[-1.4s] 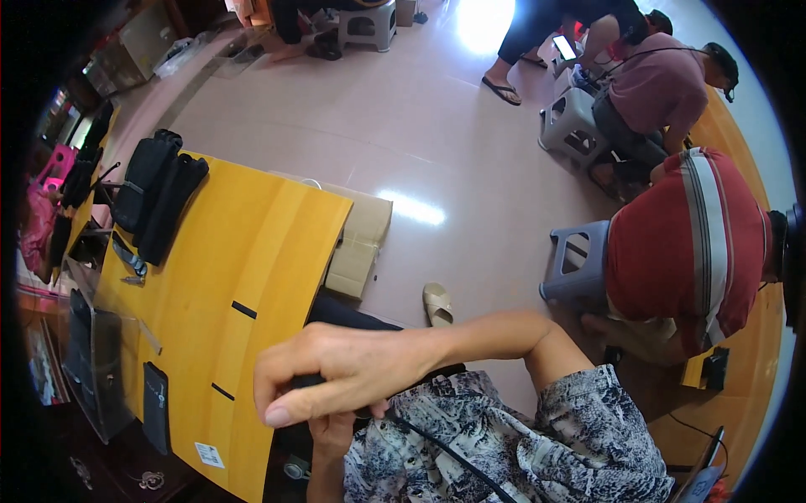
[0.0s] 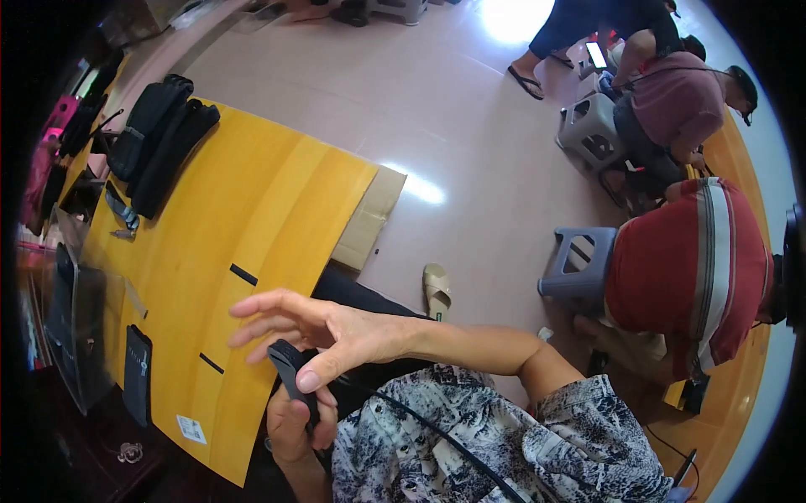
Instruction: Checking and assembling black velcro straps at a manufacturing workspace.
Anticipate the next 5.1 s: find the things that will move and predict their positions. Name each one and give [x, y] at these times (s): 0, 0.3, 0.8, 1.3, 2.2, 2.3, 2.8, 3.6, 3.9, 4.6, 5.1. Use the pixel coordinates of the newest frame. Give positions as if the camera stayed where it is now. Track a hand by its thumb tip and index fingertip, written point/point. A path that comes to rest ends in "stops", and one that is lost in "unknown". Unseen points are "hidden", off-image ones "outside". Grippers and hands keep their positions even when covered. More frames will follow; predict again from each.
stack of black velcro straps: [293, 376] [289, 360] [307, 385] [335, 354] [343, 364] [339, 371] [352, 411] [212, 344] [187, 306] [199, 314] [203, 311]
left hand: [289, 403]/[325, 397] [300, 378]/[324, 375] [324, 383]/[302, 373] [341, 363]/[333, 367] [326, 391]/[314, 384] [339, 401]/[314, 385] [291, 436]/[316, 432] [236, 350]/[206, 321] [198, 308]/[185, 307] [213, 295]/[195, 287] [217, 296]/[198, 279]
right hand: [278, 361]/[244, 333] [260, 375]/[259, 375] [284, 376]/[295, 346] [311, 334]/[332, 336] [355, 300]/[375, 317] [360, 293]/[381, 316] [351, 319]/[372, 342] [210, 289]/[249, 292] [182, 279]/[207, 263] [133, 229]/[136, 218] [119, 230]/[129, 220]

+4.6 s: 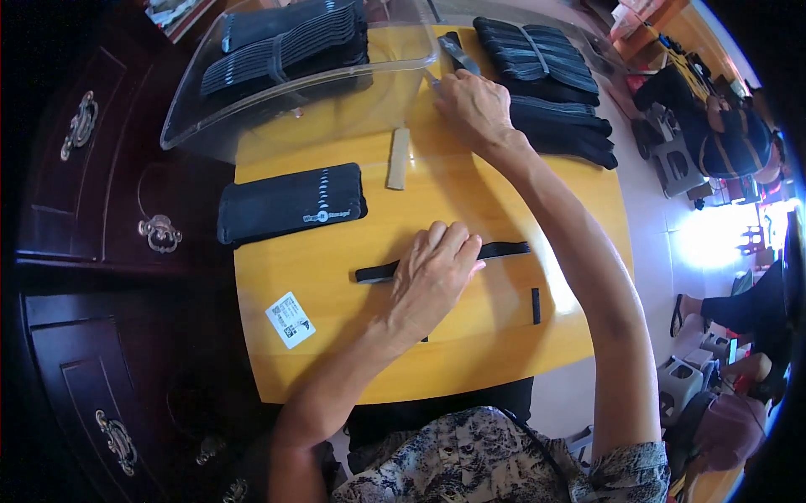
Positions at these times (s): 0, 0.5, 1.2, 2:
stack of black velcro straps: [441, 259] [445, 261] [462, 254] [456, 255]
small metal snips: [433, 83] [456, 80] [535, 255] hidden
right hand: [441, 98]/[452, 94] [466, 93]/[469, 97] [556, 260]/[563, 252] [513, 223]/[517, 225]

